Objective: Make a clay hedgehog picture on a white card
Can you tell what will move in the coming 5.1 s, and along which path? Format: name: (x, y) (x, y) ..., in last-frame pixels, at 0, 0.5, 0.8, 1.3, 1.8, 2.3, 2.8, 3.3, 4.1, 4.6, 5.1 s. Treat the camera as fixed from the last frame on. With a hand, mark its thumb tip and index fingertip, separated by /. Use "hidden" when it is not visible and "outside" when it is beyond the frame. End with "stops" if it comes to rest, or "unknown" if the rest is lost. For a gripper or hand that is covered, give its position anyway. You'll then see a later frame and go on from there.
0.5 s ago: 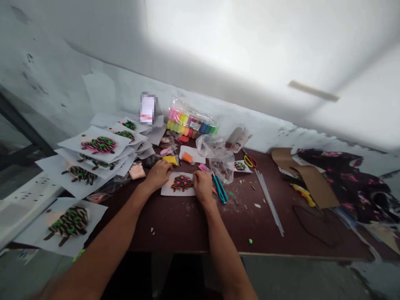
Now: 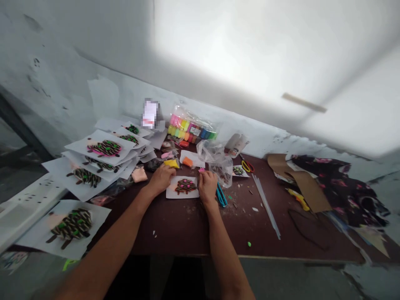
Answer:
pink clay in clear wrapper: (202, 171) (201, 171) (200, 170) (183, 167) (175, 167) (168, 153) (166, 153) (180, 142) (183, 141) (177, 148) (157, 158)
left hand: (171, 174)/(175, 178) (173, 168)/(178, 168) (179, 168)/(183, 169) (186, 165)/(184, 163) (178, 163)/(175, 162) (166, 163)/(171, 161) (172, 168)/(176, 168) (175, 169)/(177, 168) (175, 167)/(176, 161) (174, 169)/(175, 164) (179, 171)/(183, 168)
right hand: (201, 174)/(198, 173) (204, 171)/(202, 170) (204, 170)/(201, 170) (187, 166)/(187, 168) (183, 168)/(182, 170) (176, 150)/(174, 152) (176, 152)/(175, 153) (187, 145)/(186, 145) (187, 143)/(190, 139) (184, 150)/(184, 145) (166, 155)/(166, 151)

